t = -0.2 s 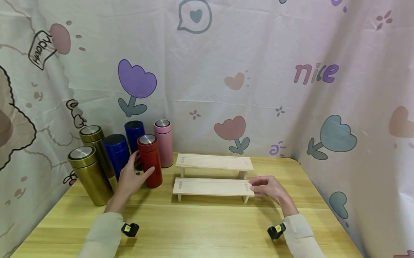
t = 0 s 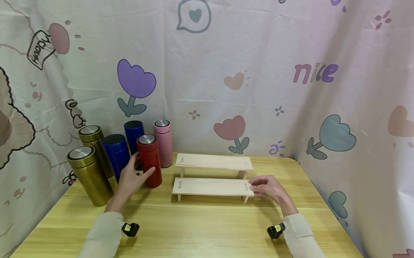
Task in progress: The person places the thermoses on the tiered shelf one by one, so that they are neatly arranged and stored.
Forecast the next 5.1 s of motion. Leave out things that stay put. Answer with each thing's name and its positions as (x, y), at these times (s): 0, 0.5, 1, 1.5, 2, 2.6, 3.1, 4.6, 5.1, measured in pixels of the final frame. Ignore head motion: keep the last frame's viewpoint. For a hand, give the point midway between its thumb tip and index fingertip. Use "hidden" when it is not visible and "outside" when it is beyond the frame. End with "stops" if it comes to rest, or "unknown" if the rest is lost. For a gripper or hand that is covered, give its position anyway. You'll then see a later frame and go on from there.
red thermos: (150, 161) (150, 161) (150, 162) (149, 157) (153, 149) (159, 140) (170, 138) (199, 138) (208, 138)
left hand: (140, 160) (143, 161) (142, 161) (140, 156) (144, 149) (152, 140) (164, 138) (193, 137) (202, 136)

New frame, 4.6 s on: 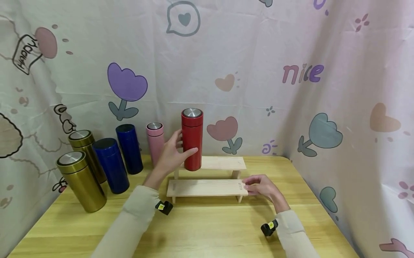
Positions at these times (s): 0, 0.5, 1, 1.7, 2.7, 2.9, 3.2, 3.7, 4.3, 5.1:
red thermos: (192, 139) (201, 139) (211, 137) (219, 135) (231, 136) (232, 136) stops
left hand: (186, 139) (195, 137) (206, 135) (215, 133) (226, 134) (227, 135) (229, 135) (230, 137) (229, 137) (213, 139)

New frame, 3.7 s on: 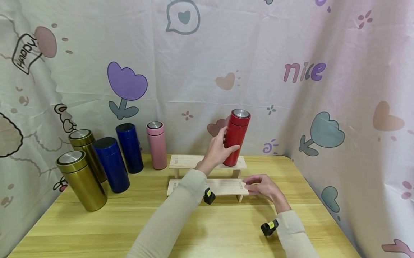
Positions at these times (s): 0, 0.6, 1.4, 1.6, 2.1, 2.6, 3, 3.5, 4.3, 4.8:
left hand: (230, 136) (230, 136) (213, 138) (201, 139) (175, 137) (161, 141) (150, 146) (144, 147) (146, 146) (150, 147)

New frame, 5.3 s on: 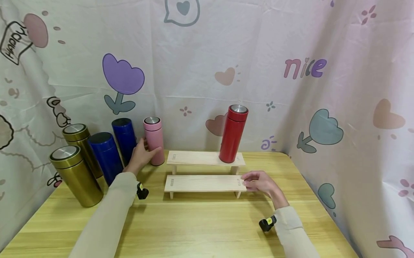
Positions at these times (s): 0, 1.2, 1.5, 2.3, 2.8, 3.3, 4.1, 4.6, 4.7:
pink thermos: (155, 141) (155, 140) (154, 138) (151, 130) (149, 126) (153, 123) (165, 122) (177, 124) (178, 125)
left hand: (148, 142) (148, 141) (147, 139) (145, 131) (143, 126) (146, 123) (159, 122) (170, 124) (172, 125)

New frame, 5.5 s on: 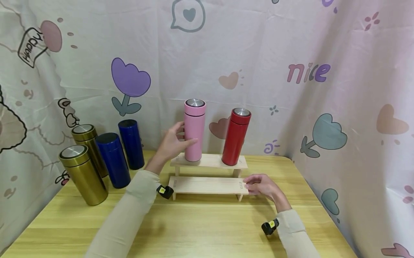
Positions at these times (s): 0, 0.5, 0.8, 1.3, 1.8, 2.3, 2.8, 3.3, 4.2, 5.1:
pink thermos: (194, 130) (201, 130) (205, 132) (210, 133) (212, 133) stops
left hand: (188, 130) (196, 131) (199, 131) (204, 132) (206, 132) (208, 133) (209, 133) (209, 134) (198, 137) (159, 142)

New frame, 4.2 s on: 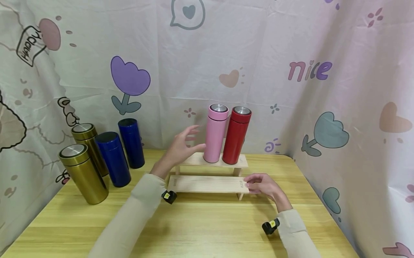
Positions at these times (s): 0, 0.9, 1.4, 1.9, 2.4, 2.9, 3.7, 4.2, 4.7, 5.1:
left hand: (199, 136) (158, 141) (126, 139) (84, 137) (64, 148) (61, 158) (75, 165) (76, 166) (73, 171) (75, 170)

